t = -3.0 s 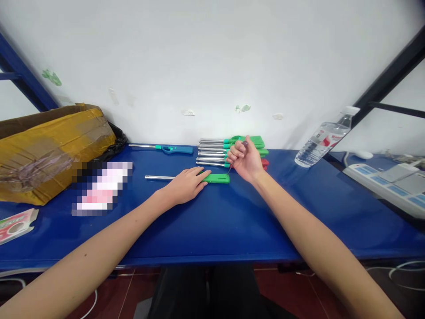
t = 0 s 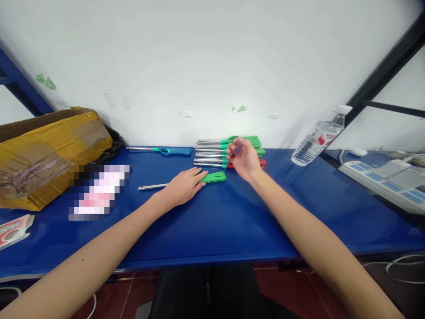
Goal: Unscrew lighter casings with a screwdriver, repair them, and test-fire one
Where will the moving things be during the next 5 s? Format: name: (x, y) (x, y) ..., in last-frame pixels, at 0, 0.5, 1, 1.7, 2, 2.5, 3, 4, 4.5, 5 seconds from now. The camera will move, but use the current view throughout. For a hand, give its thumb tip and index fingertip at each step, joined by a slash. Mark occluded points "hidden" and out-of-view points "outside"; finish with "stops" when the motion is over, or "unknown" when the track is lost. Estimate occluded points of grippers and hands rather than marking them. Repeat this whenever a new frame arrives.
right hand: (238, 133)/(237, 144) (243, 131)/(241, 147) (245, 127)/(238, 145) (246, 128)/(236, 144) (244, 130)/(234, 142) (249, 127)/(243, 152) (246, 127)/(242, 150) (239, 130)/(235, 145) stops

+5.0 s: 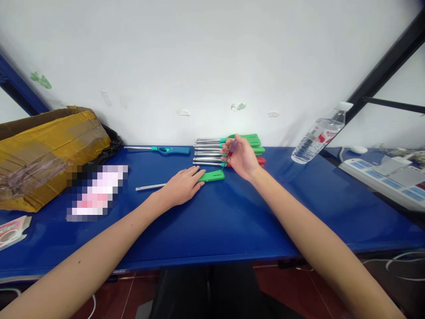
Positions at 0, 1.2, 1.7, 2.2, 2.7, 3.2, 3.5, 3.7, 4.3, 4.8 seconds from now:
small screwdriver: (230, 154) (233, 154) (235, 155) (248, 150) (248, 163) (240, 170) (226, 169) stops
right hand: (238, 128)/(231, 144) (242, 125)/(237, 146) (248, 125)/(239, 147) (257, 123)/(260, 147) (245, 158)/(243, 164) (244, 171)/(241, 168) (228, 176)/(223, 175) (226, 177)/(225, 180) (227, 175)/(228, 179) (227, 173)/(223, 174)

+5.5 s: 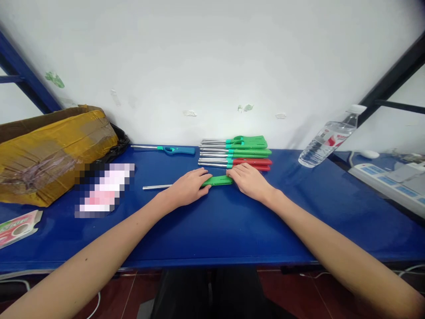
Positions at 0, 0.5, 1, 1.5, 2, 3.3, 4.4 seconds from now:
left hand: (210, 187)/(212, 178) (211, 187)/(214, 177) (211, 187)/(214, 177) (210, 186)/(213, 177) (210, 185)/(213, 176) (210, 184)/(214, 175) (202, 184)/(203, 177)
right hand: (232, 176)/(228, 176) (231, 178)/(230, 180) (231, 177)/(232, 179) (232, 174)/(231, 175) (238, 172)/(237, 174) (250, 180)/(249, 182) (221, 182)/(216, 177)

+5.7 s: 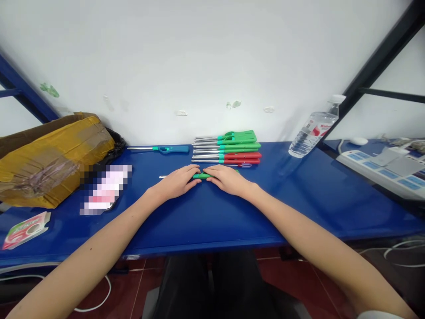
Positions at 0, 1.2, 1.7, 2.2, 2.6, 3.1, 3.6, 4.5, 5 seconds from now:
left hand: (201, 181)/(202, 174) (195, 179)/(198, 173) (193, 181)/(197, 175) (192, 180)/(197, 170) stops

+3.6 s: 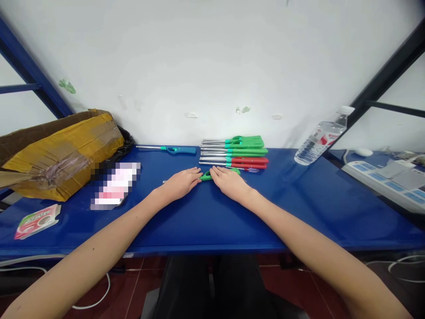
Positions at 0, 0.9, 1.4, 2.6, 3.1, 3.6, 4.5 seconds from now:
green lighter casing half: hidden hidden hidden (220, 164) (227, 160) (208, 165) (210, 172)
left hand: (201, 181)/(204, 175) (199, 178)/(201, 175) (199, 178)/(200, 176) (198, 184)/(200, 182) (198, 177)/(200, 167) (199, 172)/(200, 157) (194, 188)/(195, 183)
right hand: (217, 176)/(210, 170) (217, 176)/(212, 176) (214, 175)/(211, 173) (222, 163)/(215, 162) (229, 156)/(221, 154) (206, 163)/(203, 163) (221, 182)/(218, 182)

